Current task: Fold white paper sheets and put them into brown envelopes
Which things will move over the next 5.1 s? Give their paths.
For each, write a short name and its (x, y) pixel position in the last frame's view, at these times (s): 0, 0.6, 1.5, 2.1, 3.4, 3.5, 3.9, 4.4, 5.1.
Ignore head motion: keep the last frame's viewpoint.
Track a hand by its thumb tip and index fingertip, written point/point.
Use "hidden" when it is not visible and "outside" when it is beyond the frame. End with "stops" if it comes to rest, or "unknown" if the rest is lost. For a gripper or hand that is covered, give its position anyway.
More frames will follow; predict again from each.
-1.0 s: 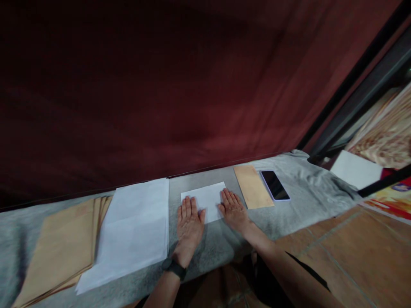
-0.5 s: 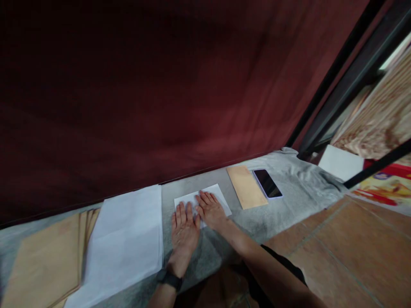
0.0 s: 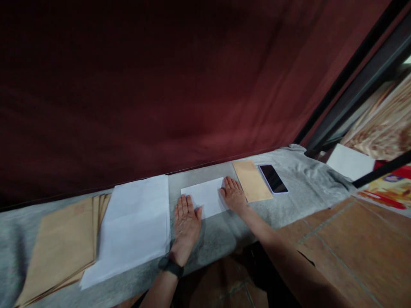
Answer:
folded white paper sheet: (205, 198) (208, 198) (202, 210) stops
right hand: (222, 189)/(225, 179) (225, 194)/(225, 197) (216, 226)/(208, 225) (217, 237)/(204, 228) (186, 221)/(180, 212) (188, 214)/(183, 205) (205, 196)/(204, 185) (207, 208)/(204, 195) (210, 210)/(209, 195)

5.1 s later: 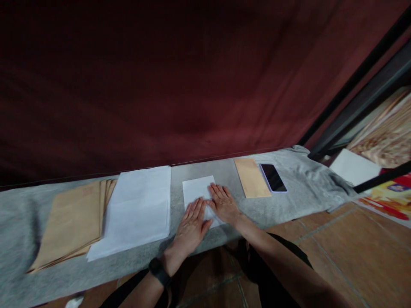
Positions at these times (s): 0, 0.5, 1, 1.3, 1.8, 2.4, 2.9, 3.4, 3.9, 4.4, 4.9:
left hand: (209, 220)/(207, 202) (216, 228)/(211, 207) (211, 213)/(206, 198) (204, 205)/(203, 192) (208, 211)/(205, 194) (207, 210)/(204, 195) (198, 209)/(190, 194) (213, 230)/(212, 210) (200, 224)/(207, 211) (194, 227)/(202, 211) (184, 228)/(202, 212)
right hand: (209, 201)/(208, 188) (212, 199)/(210, 188) (214, 198)/(211, 188) (209, 207)/(205, 195) (217, 209)/(214, 192) (214, 220)/(208, 202) (222, 211)/(217, 196) (218, 217)/(211, 201) (227, 229)/(215, 207) (229, 213)/(215, 208) (226, 220)/(212, 211)

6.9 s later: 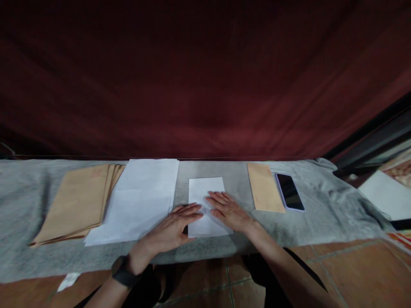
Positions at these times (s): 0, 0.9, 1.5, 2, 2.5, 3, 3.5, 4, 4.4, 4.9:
folded white paper sheet: (208, 206) (208, 205) (209, 206) (208, 206) (208, 207) (210, 206) (209, 206) (208, 203) (208, 198) (207, 197)
left hand: (192, 238)/(205, 218) (204, 237)/(209, 219) (212, 215)/(208, 196) (207, 214)/(200, 195) (206, 213)/(200, 195) (213, 229)/(211, 208) (199, 235)/(208, 219) (196, 224)/(199, 218) (194, 210)/(191, 217) (190, 202)/(187, 212)
right hand: (212, 211)/(206, 198) (208, 212)/(204, 198) (213, 212)/(206, 198) (215, 217)/(211, 200) (227, 232)/(220, 208) (228, 240)/(222, 210) (232, 237)/(222, 212) (231, 221)/(223, 217) (229, 205)/(226, 209) (225, 198)/(223, 196)

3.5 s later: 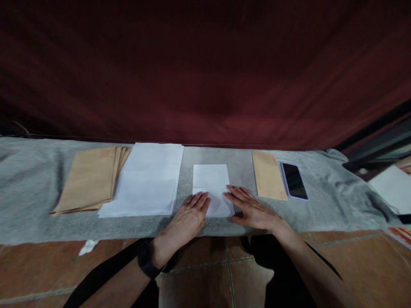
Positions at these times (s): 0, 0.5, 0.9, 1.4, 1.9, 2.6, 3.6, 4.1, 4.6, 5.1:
folded white paper sheet: (212, 190) (211, 187) (211, 182) stops
left hand: (201, 215)/(210, 202) (198, 205)/(201, 200) (197, 192)/(194, 199) (193, 185)/(190, 194) (192, 180)/(192, 184) (193, 179)/(191, 180) (215, 184)/(210, 171) (207, 184)/(198, 172) stops
right hand: (232, 219)/(224, 196) (232, 204)/(224, 200) (231, 190)/(228, 194) (228, 184)/(226, 181) (227, 181)/(227, 174) (224, 177)/(223, 170) (216, 185)/(212, 173) (223, 182)/(223, 170) (214, 186)/(212, 172) (218, 186)/(221, 172)

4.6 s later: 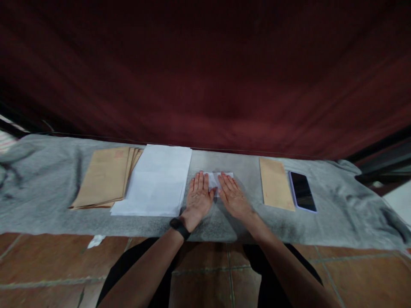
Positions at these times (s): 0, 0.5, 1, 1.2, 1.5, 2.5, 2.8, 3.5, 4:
left hand: (212, 189)/(206, 175) (211, 189)/(203, 176) (224, 197)/(224, 182) (222, 196)/(218, 181) (216, 195)/(209, 179) (218, 196)/(219, 181) (217, 193)/(215, 179) (210, 193)/(206, 178) (204, 193)/(211, 185)
right hand: (221, 191)/(220, 177) (224, 191)/(228, 177) (227, 191)/(230, 177) (227, 191)/(230, 178) (227, 192)/(230, 177) (222, 196)/(218, 184) (223, 196)/(222, 182) (228, 200)/(227, 184) (234, 199)/(226, 185)

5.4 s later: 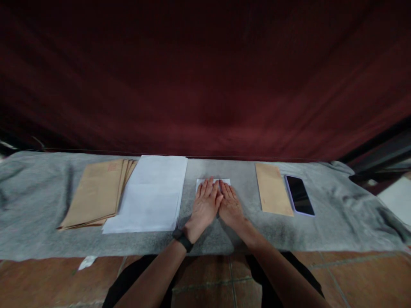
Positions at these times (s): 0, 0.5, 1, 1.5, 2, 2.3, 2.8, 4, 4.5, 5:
left hand: (216, 194)/(214, 182) (215, 196)/(208, 183) (216, 199)/(209, 183) (217, 202)/(219, 189) (218, 202)/(219, 189) (215, 201)/(214, 186) (206, 197)/(202, 183) (213, 200)/(211, 186) stops
right hand: (218, 199)/(215, 186) (226, 196)/(226, 183) (220, 198)/(219, 185) (222, 200)/(222, 188) (220, 197)/(217, 186) (220, 199)/(220, 186) (224, 197)/(226, 184) (224, 196)/(226, 183) (225, 193)/(224, 181) (221, 194)/(220, 182)

